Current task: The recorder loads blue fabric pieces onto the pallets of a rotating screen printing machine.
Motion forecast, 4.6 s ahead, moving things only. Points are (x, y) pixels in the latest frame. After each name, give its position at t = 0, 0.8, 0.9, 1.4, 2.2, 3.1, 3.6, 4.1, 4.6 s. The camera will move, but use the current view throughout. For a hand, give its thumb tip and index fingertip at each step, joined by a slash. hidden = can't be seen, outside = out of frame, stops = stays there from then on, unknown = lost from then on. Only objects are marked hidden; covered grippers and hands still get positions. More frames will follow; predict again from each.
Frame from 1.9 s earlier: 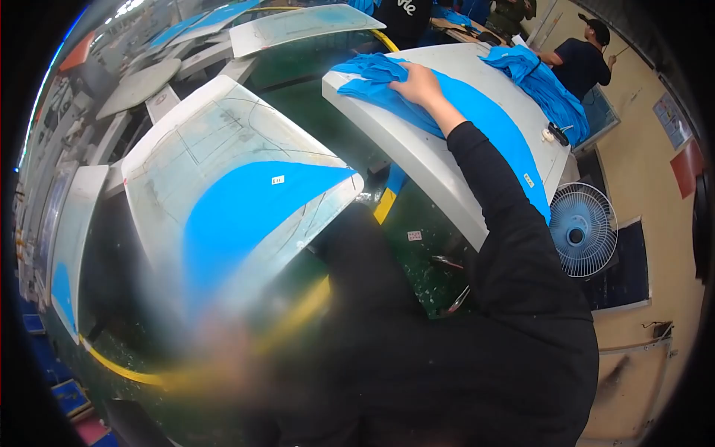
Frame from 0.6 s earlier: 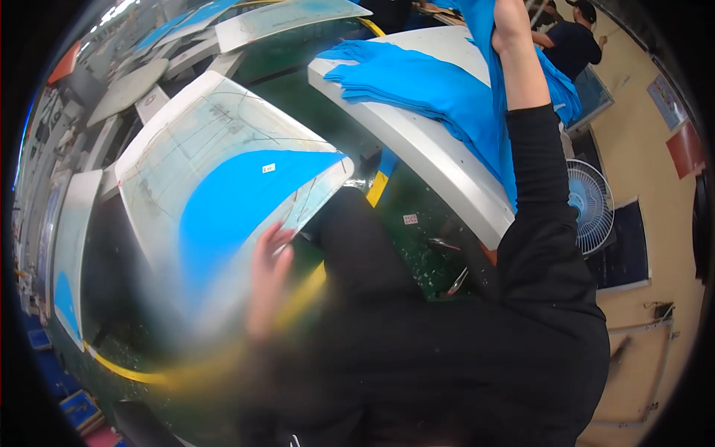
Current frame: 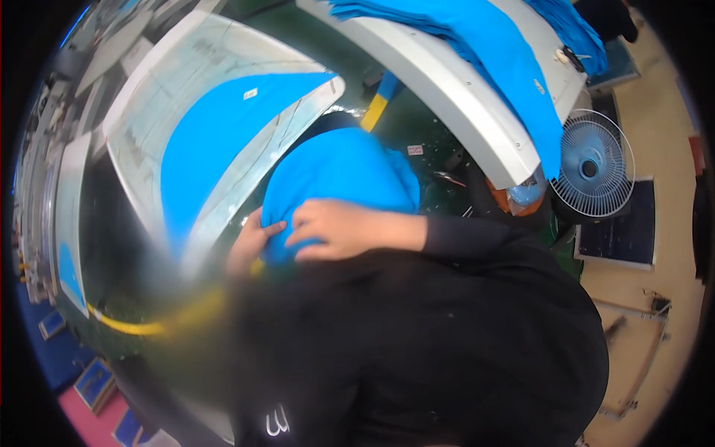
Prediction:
bunch of blue fabric pieces: (338, 179) (338, 178) (338, 175) (341, 171) (354, 184) (355, 195) stops
curved blue fabric piece: hidden hidden hidden hidden hidden (254, 239) (230, 225) (223, 241) (206, 116)
left hand: (286, 223)/(286, 211) (289, 255)/(280, 238) (287, 253)/(276, 236) (294, 243)/(286, 234) (277, 230)/(291, 219) (151, 313)/(147, 295) (132, 324)/(132, 309) (129, 336)/(126, 320) (118, 188)/(116, 171)
right hand: (307, 259)/(297, 247) (292, 239)/(293, 232) (294, 236)/(293, 230) (298, 230)/(293, 225) (430, 186)/(428, 177) (375, 178)/(371, 177) (366, 134)/(344, 120) (363, 140)/(344, 121) (298, 5)/(291, 7)

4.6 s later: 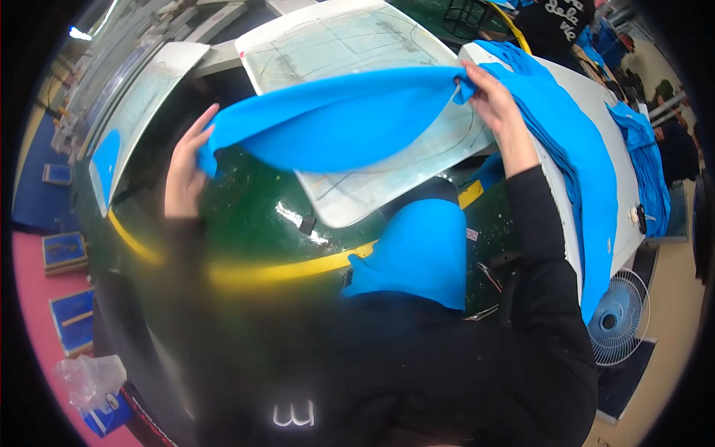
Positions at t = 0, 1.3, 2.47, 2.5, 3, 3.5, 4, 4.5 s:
bunch of blue fabric pieces: (416, 257) (416, 257) (416, 257) (416, 257) (397, 256) (396, 256) (413, 245) (412, 245)
curved blue fabric piece: (341, 117) (323, 143) (327, 135) stops
left hand: (214, 126)/(218, 107) (240, 206)/(237, 183) (299, 239)/(302, 231) (319, 247)/(324, 241) (358, 273)/(354, 272) (344, 262)/(341, 261) (348, 258)/(349, 262) (340, 250)/(335, 243)
right hand: (470, 69)/(459, 63) (426, 137)/(419, 120) (459, 174)/(453, 155) (453, 180)/(445, 162) (407, 245)/(400, 241) (383, 255)/(384, 250) (360, 266)/(361, 260) (370, 263)/(371, 259)

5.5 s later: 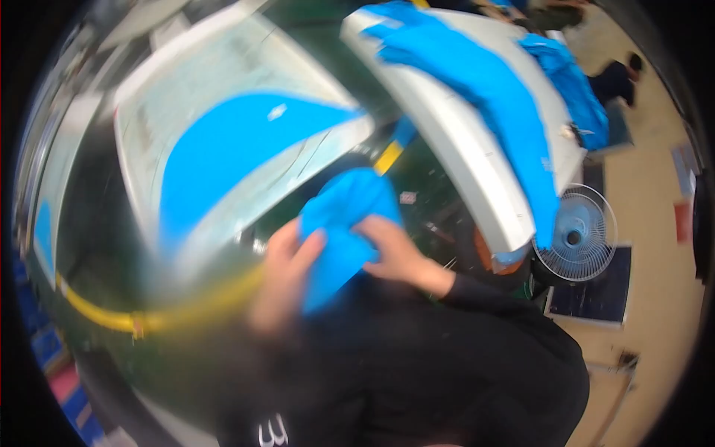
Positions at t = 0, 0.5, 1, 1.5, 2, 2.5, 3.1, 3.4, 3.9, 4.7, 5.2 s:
bunch of blue fabric pieces: (344, 229) (362, 239) stops
curved blue fabric piece: hidden (319, 243) (349, 227) (319, 236) (305, 243) (308, 225) (307, 239) (292, 252) (288, 261) (359, 195) (367, 191)
left hand: (315, 238)/(322, 221) (223, 279)/(189, 251) (191, 256)/(206, 240) (147, 278)/(159, 262) (132, 320)/(118, 307) (138, 312)/(137, 308) (148, 334)/(136, 305) (144, 311)/(140, 293) (159, 308)/(149, 292) (238, 267)/(230, 242) (268, 257)/(265, 234)
right hand: (366, 257)/(362, 231) (417, 218)/(412, 204) (450, 192)/(452, 182) (445, 217)/(430, 203) (429, 215)/(417, 203) (453, 162)/(438, 151) (452, 171)/(426, 173) (416, 210)/(395, 194) (438, 169)/(423, 161) (431, 135)/(419, 128) (424, 122)/(410, 112)

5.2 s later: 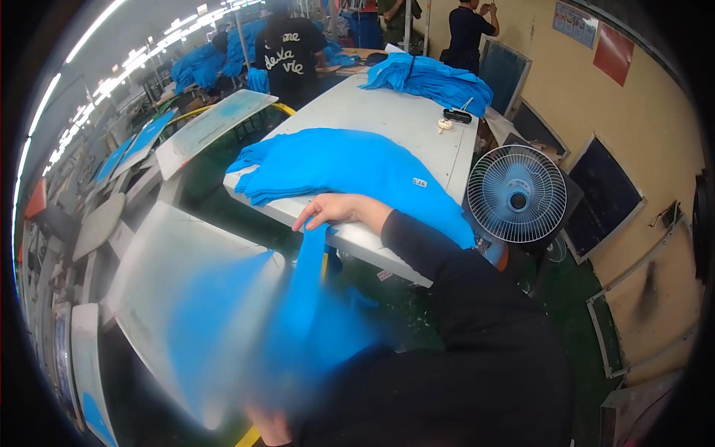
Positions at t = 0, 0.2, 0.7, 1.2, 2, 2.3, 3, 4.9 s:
curved blue fabric piece: (297, 307) (298, 307) (303, 310) (301, 312) (284, 291) (301, 289) (302, 292) (212, 319)
left hand: (256, 383)/(249, 369) (257, 381)/(255, 367) (245, 369)/(247, 357) (254, 365)/(255, 354) (261, 371)/(263, 365) (270, 364)/(272, 359) (271, 354)/(266, 345) (196, 395)/(183, 383)
right hand: (307, 232)/(295, 231) (307, 234)/(293, 231) (306, 237)/(289, 233) (307, 239)/(292, 240) (305, 215)/(292, 217) (314, 218)/(304, 226) (317, 219)/(306, 226) (260, 262)/(247, 256)

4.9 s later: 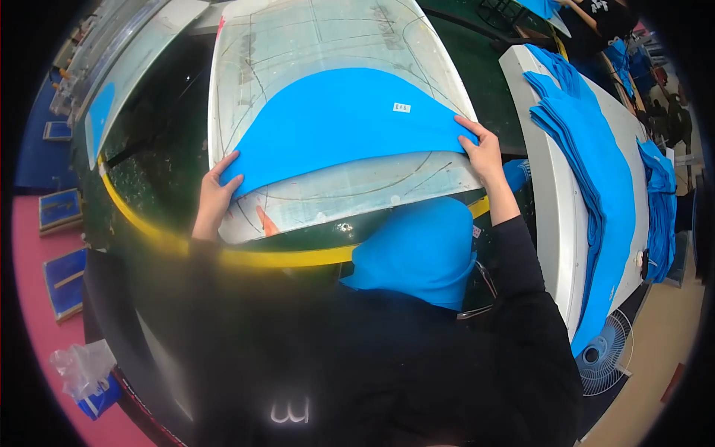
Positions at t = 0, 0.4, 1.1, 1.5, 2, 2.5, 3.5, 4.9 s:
bunch of blue fabric pieces: (416, 255) (416, 255) (416, 255) (416, 255) (407, 240) (401, 226) (390, 231) (421, 231)
curved blue fabric piece: (344, 120) (346, 121) (346, 122) (337, 124) (364, 123) stops
left hand: (241, 178)/(238, 153) (243, 185)/(239, 158) (236, 192)/(229, 163) (263, 179)/(233, 163) (360, 245)/(357, 242) (351, 238)/(351, 238) (326, 229)/(331, 234) (338, 206)/(333, 226)
right hand: (461, 139)/(456, 119) (462, 145)/(456, 124) (471, 154)/(465, 136) (469, 211)/(464, 197) (442, 237)/(437, 230) (438, 231)/(436, 224) (436, 231)/(433, 223) (359, 272)/(364, 232)

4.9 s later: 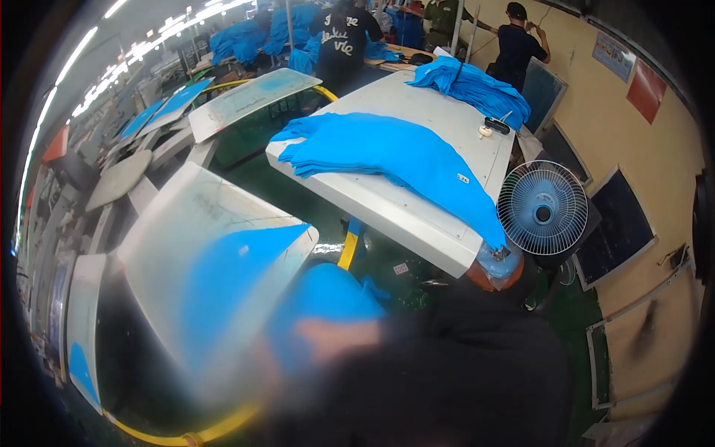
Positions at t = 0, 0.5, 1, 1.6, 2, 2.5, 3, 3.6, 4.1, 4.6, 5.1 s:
curved blue fabric piece: hidden hidden (311, 303) (264, 371) (245, 360) (214, 280) (201, 265) (221, 277) (220, 280) (224, 285) (227, 284)
left hand: (262, 335)/(271, 350) (261, 309)/(284, 309) (198, 320)/(202, 308) (149, 375)/(135, 353) (145, 342)/(128, 312) (118, 300)/(120, 292) (164, 331)/(162, 324) (188, 349)/(182, 338) (195, 360)/(188, 347) (204, 365)/(195, 353) (206, 370)/(196, 354)
right hand: (309, 362)/(288, 337) (358, 289)/(354, 285) (399, 273)/(393, 268) (368, 367)/(365, 352) (349, 340)/(357, 325) (279, 208)/(274, 205) (278, 206)/(280, 203) (278, 231)/(283, 224) (276, 223)/(281, 219) (289, 232)/(285, 225) (294, 232)/(291, 232)

